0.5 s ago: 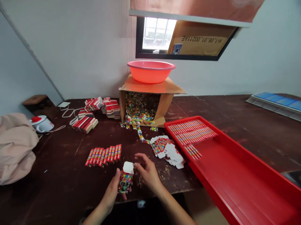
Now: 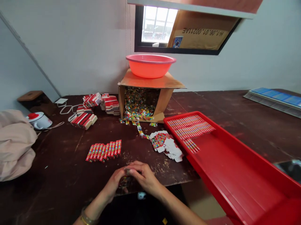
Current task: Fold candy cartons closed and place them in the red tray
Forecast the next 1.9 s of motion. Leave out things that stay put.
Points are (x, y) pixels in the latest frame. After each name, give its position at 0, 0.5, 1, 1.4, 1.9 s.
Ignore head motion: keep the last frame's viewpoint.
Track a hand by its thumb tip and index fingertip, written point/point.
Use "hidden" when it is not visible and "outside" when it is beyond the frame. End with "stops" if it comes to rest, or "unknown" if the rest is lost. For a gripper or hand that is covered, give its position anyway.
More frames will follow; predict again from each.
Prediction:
colorful red candy carton: (126, 179) (122, 184) (120, 183) (129, 163) (122, 147)
left hand: (128, 169)/(134, 168) (125, 181)/(130, 174) (122, 176)/(128, 174) (120, 169)/(120, 159) (98, 151)/(98, 154)
right hand: (129, 169)/(125, 173) (128, 172)/(123, 171) (128, 172)/(122, 170) (127, 152)/(125, 151) (122, 145)/(124, 140)

